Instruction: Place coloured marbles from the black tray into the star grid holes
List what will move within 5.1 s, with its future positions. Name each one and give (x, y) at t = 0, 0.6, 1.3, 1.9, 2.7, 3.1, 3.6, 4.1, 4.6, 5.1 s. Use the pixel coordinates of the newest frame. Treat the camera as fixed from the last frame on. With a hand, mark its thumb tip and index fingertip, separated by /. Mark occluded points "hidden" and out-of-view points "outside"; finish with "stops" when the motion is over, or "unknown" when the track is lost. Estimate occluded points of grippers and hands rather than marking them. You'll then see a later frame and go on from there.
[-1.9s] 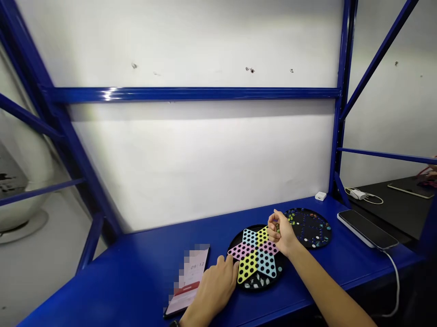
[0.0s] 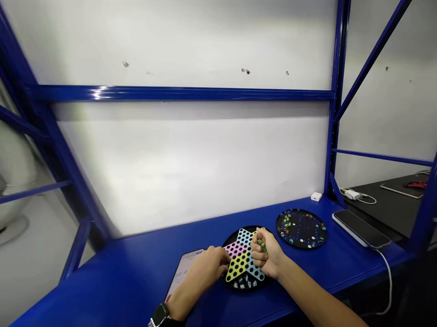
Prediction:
left hand: (221, 269)/(228, 273) (259, 246)/(267, 242) (249, 289)/(251, 277) (249, 284)/(248, 281) (251, 295)/(255, 291) (251, 291)/(251, 292) (255, 286)/(239, 296) (252, 268)/(237, 284) (269, 235)/(258, 252) (250, 241)/(252, 248)

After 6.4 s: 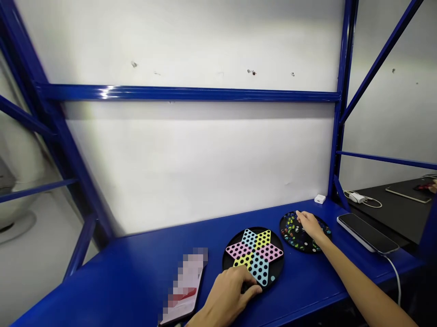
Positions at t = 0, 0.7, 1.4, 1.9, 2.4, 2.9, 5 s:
left hand: (260, 286)/(258, 291) (257, 283)/(256, 291) (251, 288)/(255, 288) (247, 282)/(250, 284) (268, 236)/(273, 237) (222, 269)/(226, 271) unknown

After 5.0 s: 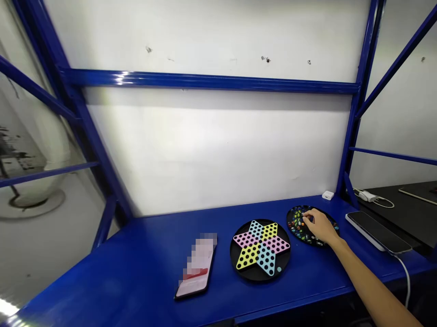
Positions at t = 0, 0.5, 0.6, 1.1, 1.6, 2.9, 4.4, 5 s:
right hand: (304, 218)/(302, 218) (298, 218)/(297, 218) (298, 217)/(297, 217) (310, 214)/(301, 213) (309, 219)/(302, 216) (300, 201)/(299, 204) (303, 214)/(306, 215) (306, 216)/(309, 217)

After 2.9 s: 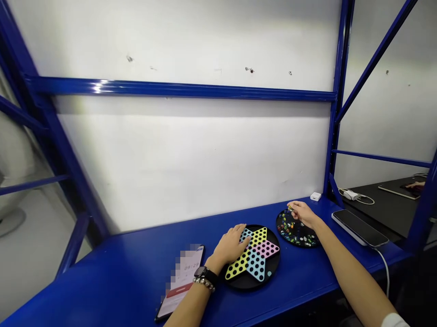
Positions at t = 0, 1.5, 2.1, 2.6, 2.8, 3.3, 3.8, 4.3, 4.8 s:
right hand: (290, 204)/(289, 207) (294, 216)/(296, 217) (296, 218)/(299, 219) (297, 204)/(297, 210) (300, 197)/(300, 203) (290, 219)/(295, 226) (293, 210)/(293, 219) (292, 224)/(301, 229) (297, 201)/(297, 210)

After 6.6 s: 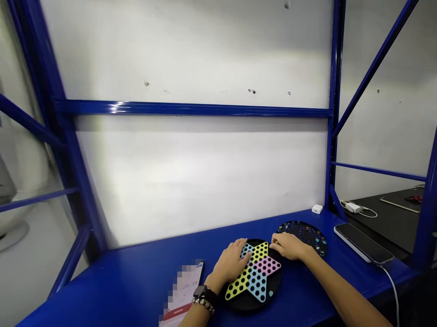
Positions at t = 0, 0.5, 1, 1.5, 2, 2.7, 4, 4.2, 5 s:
right hand: (270, 245)/(272, 247) (264, 242)/(266, 245) (264, 245)/(263, 241) (283, 226)/(279, 225) (276, 235)/(275, 236) (286, 236)/(287, 238) (282, 230)/(284, 233) unknown

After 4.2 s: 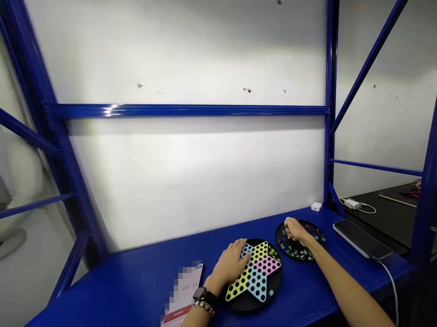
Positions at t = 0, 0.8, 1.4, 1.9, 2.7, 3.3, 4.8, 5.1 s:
handful of red marbles: hidden hidden (291, 222) (278, 229) (254, 243) (254, 243) (254, 243) hidden

